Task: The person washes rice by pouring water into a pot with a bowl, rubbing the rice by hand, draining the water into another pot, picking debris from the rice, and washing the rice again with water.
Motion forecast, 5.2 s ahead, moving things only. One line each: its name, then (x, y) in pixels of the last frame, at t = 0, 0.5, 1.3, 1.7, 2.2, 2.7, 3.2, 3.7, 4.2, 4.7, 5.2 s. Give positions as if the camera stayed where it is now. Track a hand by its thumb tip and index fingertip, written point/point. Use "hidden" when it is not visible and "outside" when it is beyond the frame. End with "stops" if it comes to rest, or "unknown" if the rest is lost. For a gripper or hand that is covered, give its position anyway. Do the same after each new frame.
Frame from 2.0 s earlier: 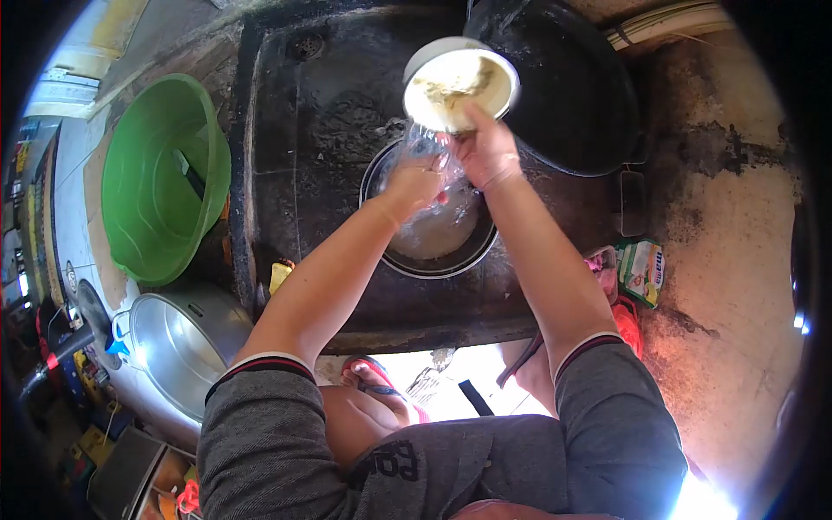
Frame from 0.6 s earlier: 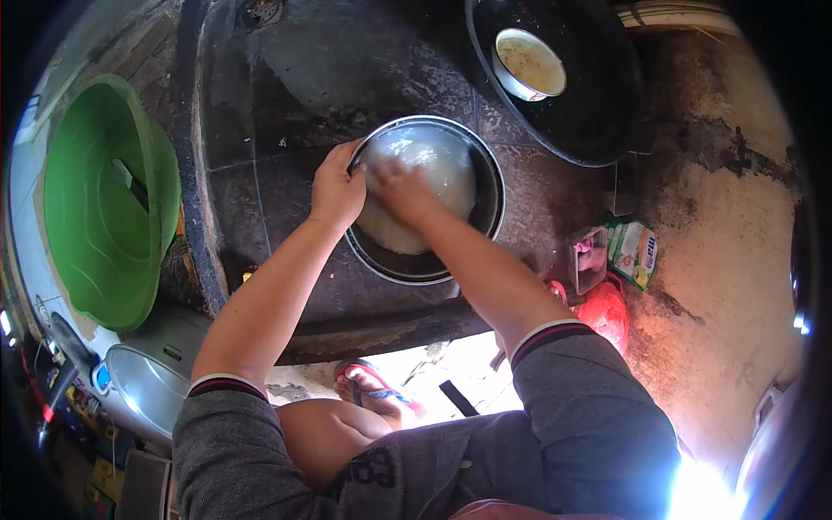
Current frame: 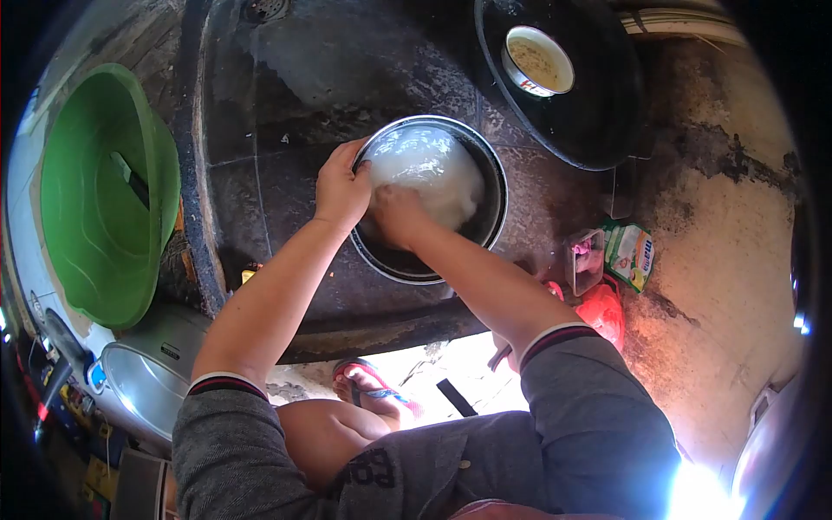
dark rice cooker pot with rice: (428, 199) (427, 199) (426, 198) (426, 200) (430, 199) (420, 212) stops
left hand: (365, 163)/(371, 142) (365, 163)/(371, 139) (365, 163)/(370, 140) (365, 164)/(371, 141) (367, 164)/(370, 143) (355, 177)/(364, 151) (352, 182)/(362, 156) (354, 183)/(364, 157) (353, 186)/(362, 159) stops
right hand: (389, 229)/(374, 210) (400, 241)/(387, 222) (394, 196)/(381, 182) (402, 243)/(390, 223) (405, 230)/(413, 188) (386, 224)/(382, 214) (411, 208)/(397, 184) (390, 229)/(377, 214) (392, 254)/(377, 229) (406, 259)/(395, 230) (415, 230)/(414, 195)

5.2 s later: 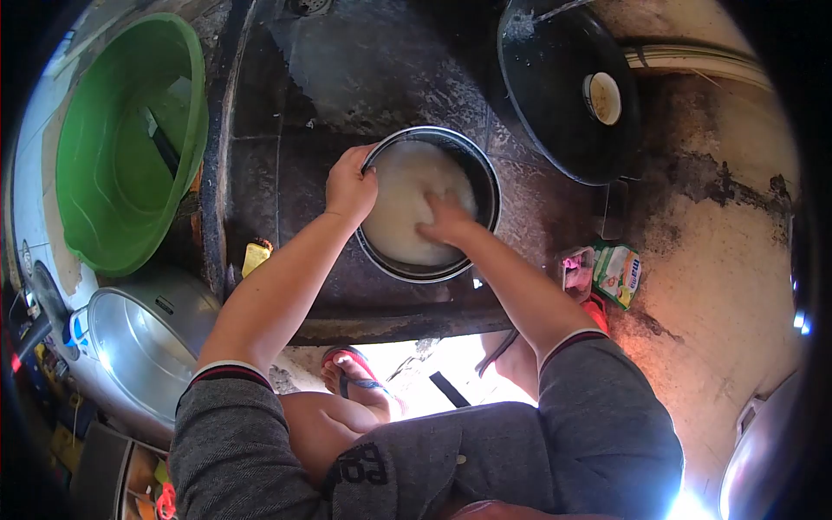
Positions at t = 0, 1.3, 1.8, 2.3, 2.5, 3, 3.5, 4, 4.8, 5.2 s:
right hand: (420, 225)/(422, 193) (432, 240)/(422, 220) (440, 208)/(428, 182) (424, 199)/(406, 180) (427, 235)/(417, 214) (421, 205)/(418, 172) (368, 210)/(372, 194) (415, 237)/(405, 230) (423, 237)/(418, 207) (415, 192)/(400, 171)

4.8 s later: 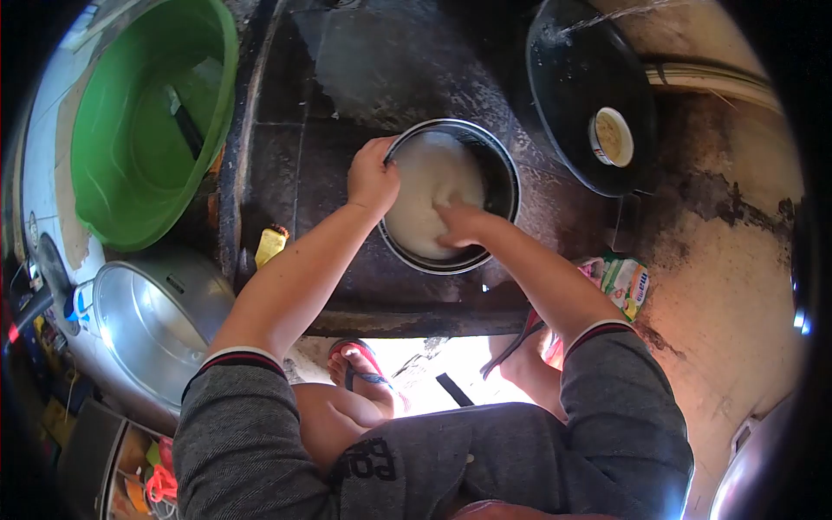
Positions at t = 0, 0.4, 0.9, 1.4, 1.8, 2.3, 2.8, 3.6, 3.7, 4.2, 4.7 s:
right hand: (441, 235)/(437, 205) (436, 190)/(422, 168) (412, 212)/(398, 184) (405, 238)/(399, 206) (415, 190)/(415, 175) (417, 216)/(416, 196) (423, 166)/(423, 158) (429, 195)/(435, 160) (424, 149)/(424, 102) (226, 290)/(210, 251) (335, 137)/(267, 167)

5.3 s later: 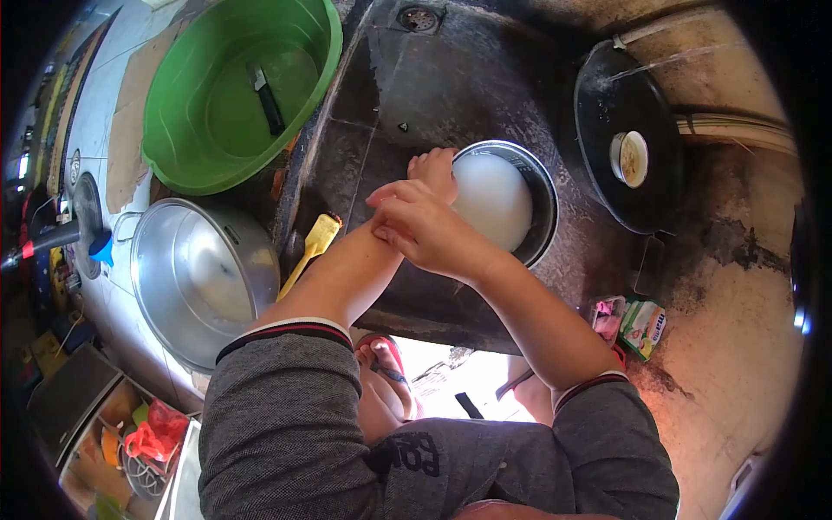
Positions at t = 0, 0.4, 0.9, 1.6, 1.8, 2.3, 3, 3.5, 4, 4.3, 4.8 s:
dark rice cooker pot with rice: (495, 208) (495, 211) (499, 211) (499, 211) (499, 211) (495, 211) (376, 234) (173, 292) (150, 308) (142, 315) (147, 304)
left hand: (450, 172)/(454, 152) (458, 172)/(458, 167) (486, 182)/(507, 167) (494, 159)/(507, 146) (471, 157)/(476, 134) (441, 188)/(448, 169) (266, 237)/(278, 216) (147, 301)/(157, 262) (148, 317)/(157, 277) (144, 321)/(153, 277) (153, 308)/(161, 267)
right hand: (383, 231)/(377, 224) (441, 160)/(422, 165) (581, 224)/(575, 200) (642, 246)/(622, 219) (620, 240)/(605, 222) (541, 231)/(554, 214) (535, 175)/(509, 109) (169, 214)/(137, 147) (96, 294)/(78, 233) (83, 305)/(63, 250) (86, 318)/(66, 260)

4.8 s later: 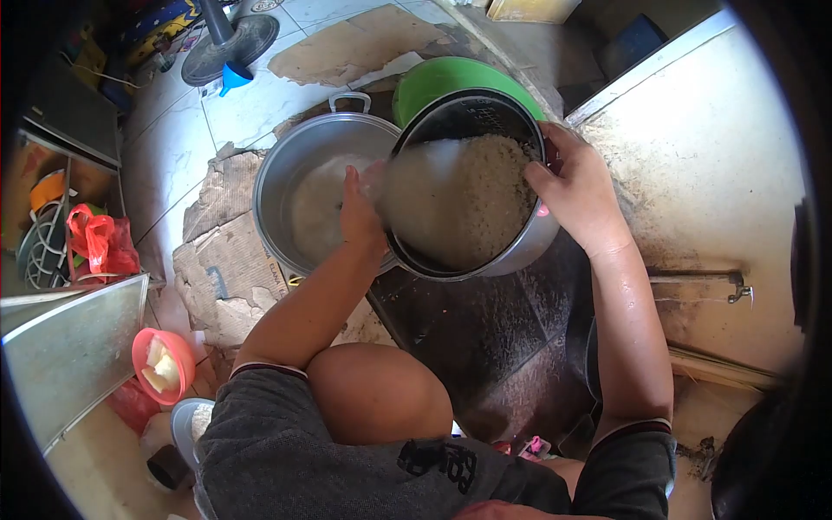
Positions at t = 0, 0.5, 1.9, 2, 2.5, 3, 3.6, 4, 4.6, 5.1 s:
dark rice cooker pot with rice: (468, 185) (464, 186) (457, 187) (456, 187) (457, 187) (508, 214) (572, 346) (547, 364) (541, 357) (529, 355)
left hand: (349, 170)/(386, 162) (350, 170)/(386, 164) (347, 174)/(386, 170) (348, 174)/(387, 170) (348, 173)/(390, 174) (398, 164)/(428, 174) (541, 302)/(555, 290) (524, 332)/(529, 320) (535, 330)/(533, 316) (509, 336)/(520, 318)
right hand: (539, 166)/(534, 131) (528, 169)/(525, 133) (499, 165)/(507, 132) (499, 165)/(508, 131) (498, 163)/(509, 133) (575, 236)/(579, 203) (579, 386)/(589, 368) (563, 389)/(557, 378) (640, 354)/(618, 359) (615, 349)/(629, 343)

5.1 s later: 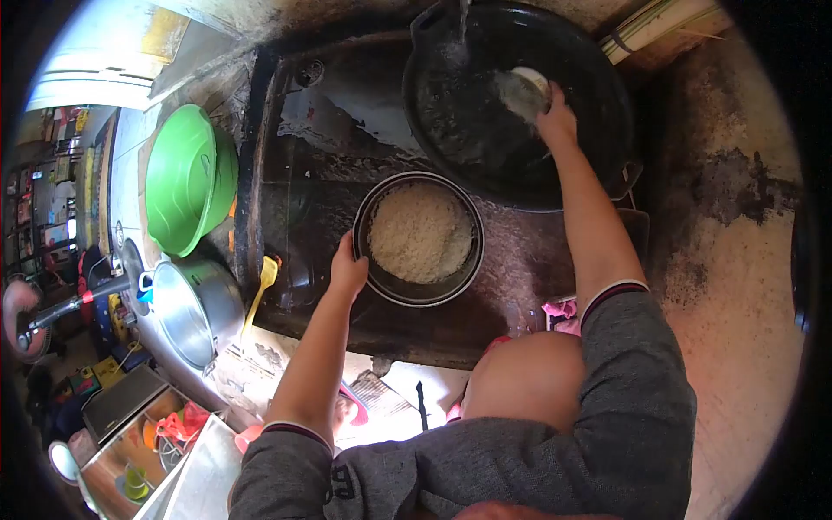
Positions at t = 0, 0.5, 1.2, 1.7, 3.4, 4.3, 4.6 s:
small white bowl: (525, 94) (481, 129) (384, 152) (477, 129) (432, 140) (486, 123) (486, 123)
left hand: (359, 257)/(354, 229) (376, 219)/(370, 187) (394, 189)/(391, 176) (414, 200)/(417, 194) (383, 213)/(372, 193) (367, 235)/(359, 220) (368, 235)/(361, 220)
right hand: (543, 106)/(556, 78) (502, 138)/(494, 140) (419, 127)/(406, 101) (490, 144)/(485, 136) (460, 137)/(455, 111) (446, 236)/(434, 215) (448, 279)/(435, 261)

